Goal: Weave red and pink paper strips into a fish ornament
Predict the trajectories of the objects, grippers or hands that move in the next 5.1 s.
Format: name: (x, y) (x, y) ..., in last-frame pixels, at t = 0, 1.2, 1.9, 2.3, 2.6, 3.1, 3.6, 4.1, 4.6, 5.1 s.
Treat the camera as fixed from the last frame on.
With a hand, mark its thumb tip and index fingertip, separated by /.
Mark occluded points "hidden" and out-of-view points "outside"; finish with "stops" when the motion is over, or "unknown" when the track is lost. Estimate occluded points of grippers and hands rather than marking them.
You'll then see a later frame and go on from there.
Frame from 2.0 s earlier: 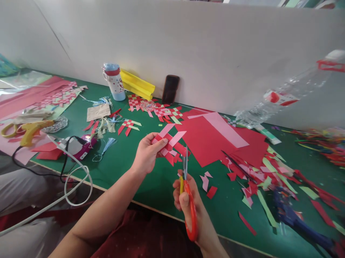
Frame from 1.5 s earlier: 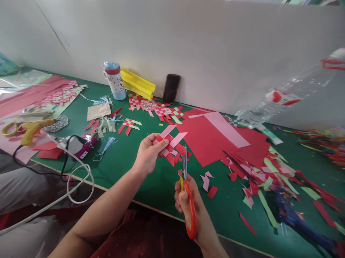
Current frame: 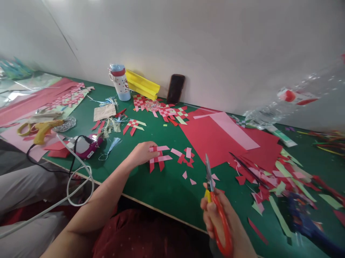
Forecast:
red and yellow handled scissors: (213, 196) (216, 195) (214, 199) (214, 212) (221, 220) (250, 220) (257, 217) (270, 206) (337, 212) (324, 212)
bunch of red and pink paper offcuts: (185, 158) (185, 158) (185, 158) (185, 158) (185, 158) (189, 158) (214, 190) (206, 186) stops
left hand: (160, 151)/(157, 151) (164, 180)/(168, 161) (145, 166)/(146, 155) (188, 195)/(189, 180) (194, 187)/(189, 181) (188, 158)/(186, 148) (217, 208)/(214, 179) (167, 150)/(167, 137) (153, 150)/(153, 143) (149, 148)/(153, 146)
right hand: (207, 196)/(206, 188) (211, 202)/(215, 188) (208, 205)/(213, 188) (209, 214)/(206, 194) (212, 220)/(207, 198) (232, 219)/(238, 201) (235, 215)/(247, 199) (261, 209)/(269, 193) (324, 211)/(343, 212) (321, 207)/(323, 210)

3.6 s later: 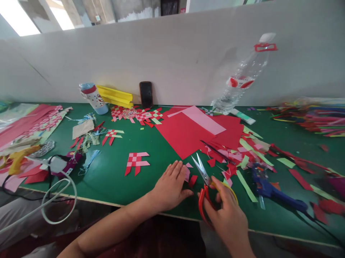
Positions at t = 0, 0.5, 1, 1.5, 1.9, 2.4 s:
red and yellow handled scissors: (209, 186) (217, 174) (282, 168) (273, 171) (270, 175) (270, 175)
bunch of red and pink paper offcuts: (188, 176) (181, 174) (181, 174) (181, 174) (186, 173) (222, 172)
left hand: (191, 191)/(186, 166) (141, 149)/(139, 137) (130, 153)/(132, 147) (126, 152)/(132, 150) (130, 153)/(132, 151) (124, 151)/(130, 148)
right hand: (205, 193)/(213, 176) (221, 181)/(227, 165) (277, 170)/(292, 167) (273, 167)/(278, 170) (159, 194)/(160, 173) (201, 196)/(199, 173)

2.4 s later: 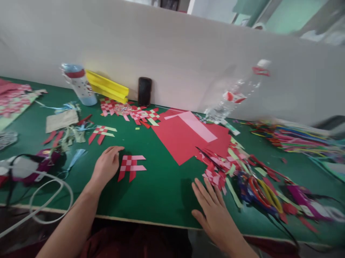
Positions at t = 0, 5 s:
left hand: (116, 153)/(123, 149) (113, 108)/(111, 106)

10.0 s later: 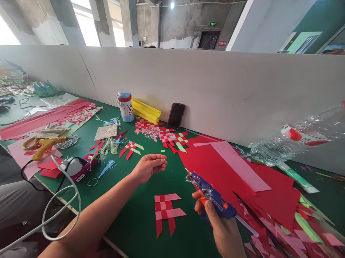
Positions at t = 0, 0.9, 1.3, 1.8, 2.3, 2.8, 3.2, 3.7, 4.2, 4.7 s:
blue hot glue gun: (211, 195) (213, 194) (211, 194) (211, 194) (211, 194) (209, 194) (208, 194) (207, 200) (204, 205) (204, 205)
small googly eye: hidden hidden hidden hidden hidden (150, 124) (167, 162) (168, 170) (172, 175) (173, 177)
left hand: (166, 159)/(166, 159) (151, 132)/(150, 129) stops
right hand: (207, 200)/(197, 198) (208, 198)/(200, 198) (206, 199)/(198, 198) (205, 197)/(198, 198) (205, 198)/(198, 198) (203, 198)/(196, 198) (203, 198)/(196, 198) (202, 205)/(195, 204) (198, 212)/(192, 209) (196, 210)/(196, 210)

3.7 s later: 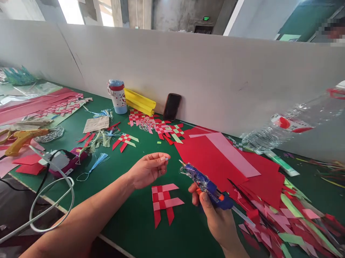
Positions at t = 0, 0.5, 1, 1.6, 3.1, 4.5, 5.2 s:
blue hot glue gun: (207, 186) (204, 192) (205, 191) (207, 191) (206, 191) (207, 191) (215, 190)
small googly eye: (167, 158) (171, 164) stops
left hand: (167, 158)/(168, 158) (171, 163)/(172, 163) stops
right hand: (203, 191)/(194, 192) (198, 198)/(192, 197) (197, 196)/(195, 197) (199, 195)/(202, 191) (197, 194)/(201, 189) (198, 192)/(203, 187) (206, 193)/(207, 187)

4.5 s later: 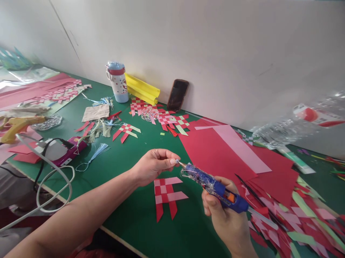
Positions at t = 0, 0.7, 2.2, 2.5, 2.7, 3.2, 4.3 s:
blue hot glue gun: (216, 188) (225, 188) outside stops
small googly eye: (177, 161) (176, 160) (144, 185) (153, 183) (156, 182) stops
left hand: (180, 161)/(178, 161) (178, 159)/(177, 159) (142, 189)/(144, 185) (152, 183)/(154, 183) (155, 181)/(156, 180) (158, 183)/(158, 185) (156, 182)/(157, 184)
right hand: (206, 190)/(212, 184) (216, 191)/(216, 185) outside outside (174, 236)/(169, 217) (158, 220)/(159, 200) (157, 222)/(159, 202)

